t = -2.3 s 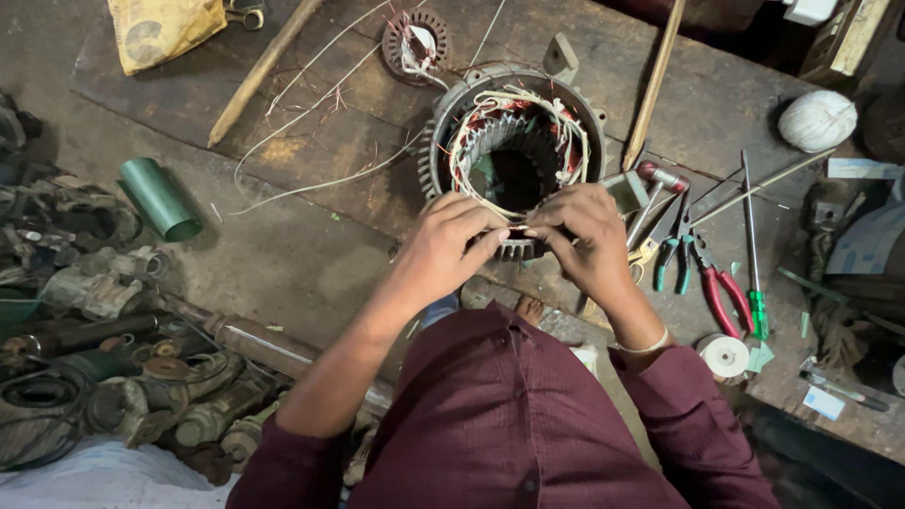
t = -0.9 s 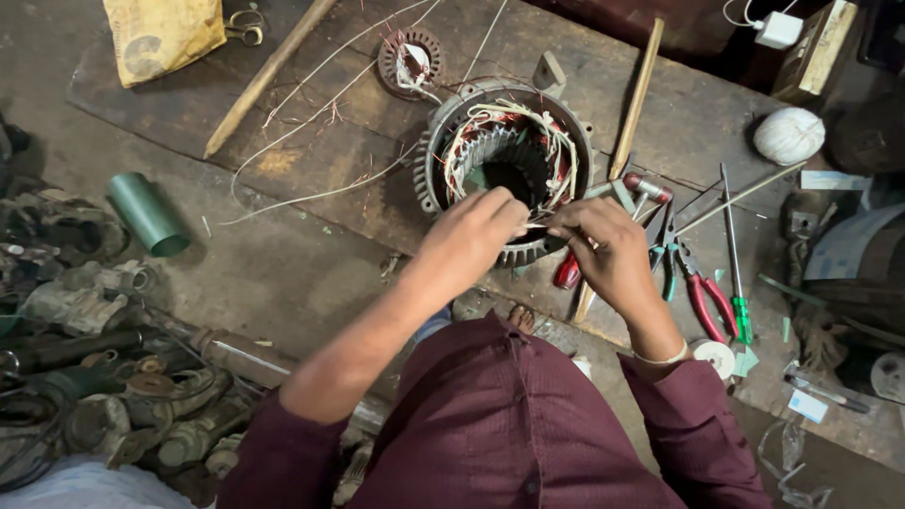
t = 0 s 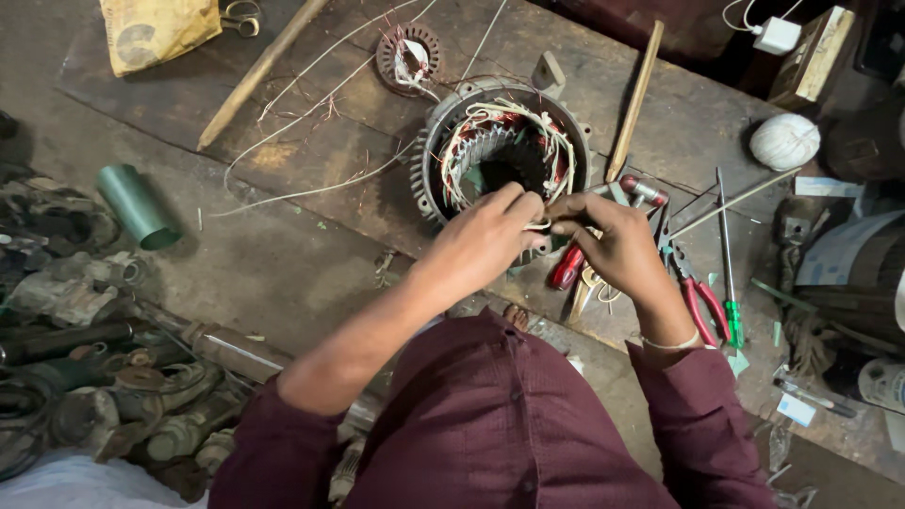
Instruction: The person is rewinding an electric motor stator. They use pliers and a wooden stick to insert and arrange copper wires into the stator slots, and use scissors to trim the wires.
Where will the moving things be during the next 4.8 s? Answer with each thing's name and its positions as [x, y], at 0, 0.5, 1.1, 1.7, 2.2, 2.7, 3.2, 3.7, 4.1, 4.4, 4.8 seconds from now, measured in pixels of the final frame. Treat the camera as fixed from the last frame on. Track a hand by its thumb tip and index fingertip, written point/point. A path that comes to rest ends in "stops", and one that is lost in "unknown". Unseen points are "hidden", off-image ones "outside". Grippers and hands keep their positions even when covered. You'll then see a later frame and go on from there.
grey motor stator with copper windings: [501, 168] [501, 168] [501, 168] [501, 168] [501, 168] [501, 168] [501, 168] [493, 161] [495, 162] [479, 167] [490, 165]
left hand: [534, 235]/[525, 221] [538, 234]/[522, 233] [503, 206]/[510, 195] [462, 206]/[469, 195] [454, 209]/[457, 200] [449, 201]/[453, 198] [463, 200]/[462, 196] [489, 238]/[501, 195] [486, 227]/[472, 217] [485, 239]/[482, 201] [483, 226]/[483, 212]
right hand: [555, 226]/[556, 210] [550, 227]/[550, 212] [550, 220]/[552, 207] [535, 246]/[530, 235] [538, 259]/[512, 238] [543, 257]/[504, 238] [527, 260]/[497, 238] [521, 254]/[521, 202] [510, 256]/[517, 211] [612, 242]/[618, 219] [615, 188]/[593, 182]

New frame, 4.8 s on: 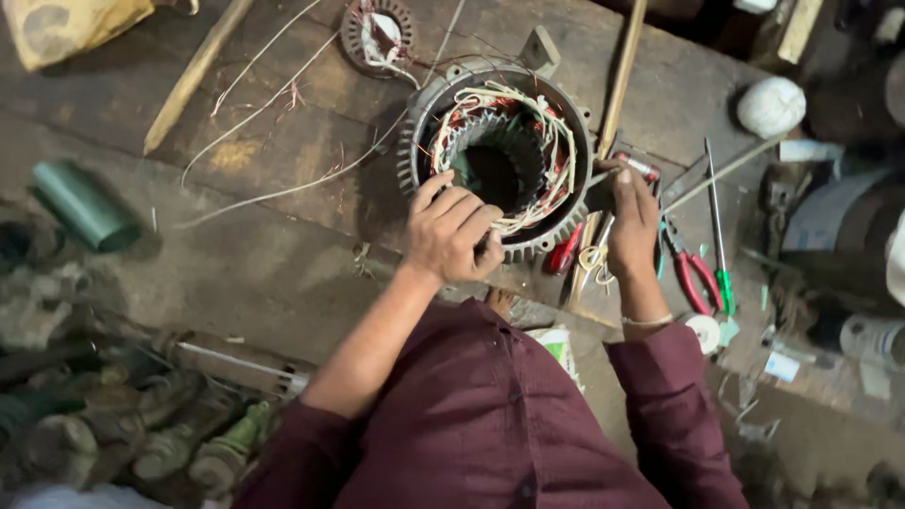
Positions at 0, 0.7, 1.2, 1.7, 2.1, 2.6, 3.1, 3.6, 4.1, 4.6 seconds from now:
grey motor stator with copper windings: [495, 160] [506, 166] [503, 173] stops
left hand: [496, 233]/[495, 217] [519, 265]/[533, 231] [491, 224]/[492, 228] [482, 234]/[481, 229] [481, 231]/[481, 229] [495, 229]/[493, 233] [475, 223]/[477, 215] stops
right hand: [625, 179]/[600, 170] [581, 277]/[592, 253] [586, 179]/[614, 166] [592, 164]/[599, 152] [610, 139]/[599, 115] [578, 154]/[598, 154] [580, 233]/[572, 207] [515, 295]/[518, 243] [530, 273]/[532, 224] [545, 242]/[554, 201]

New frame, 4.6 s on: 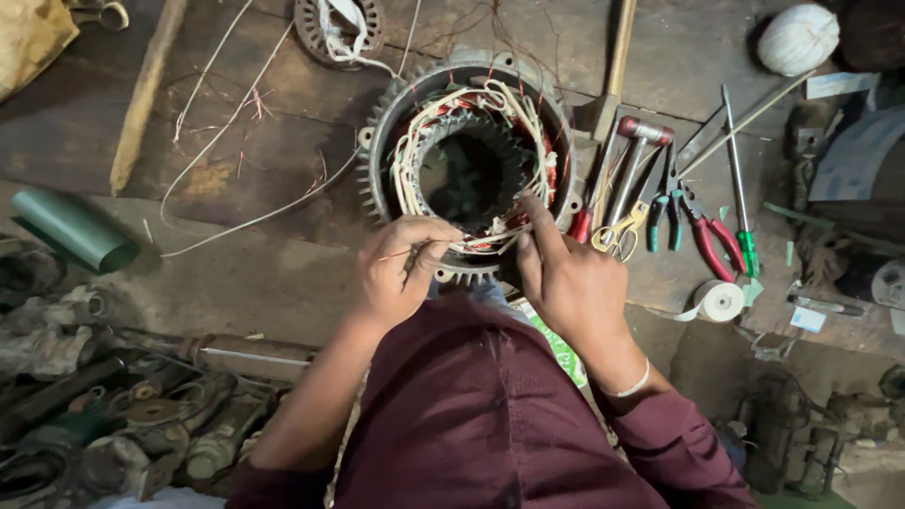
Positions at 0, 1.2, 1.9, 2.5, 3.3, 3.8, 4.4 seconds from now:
left hand: [446, 240]/[443, 233] [464, 189]/[482, 224] [438, 281]/[395, 218] [442, 265]/[433, 252] [438, 256]/[424, 249] [460, 282]/[449, 262] [463, 280]/[450, 263]
right hand: [524, 242]/[530, 195] [592, 139]/[589, 143] [609, 248]/[599, 196] [565, 214]/[542, 164] [568, 232]/[523, 194] [561, 247]/[525, 205] [537, 290]/[509, 241]

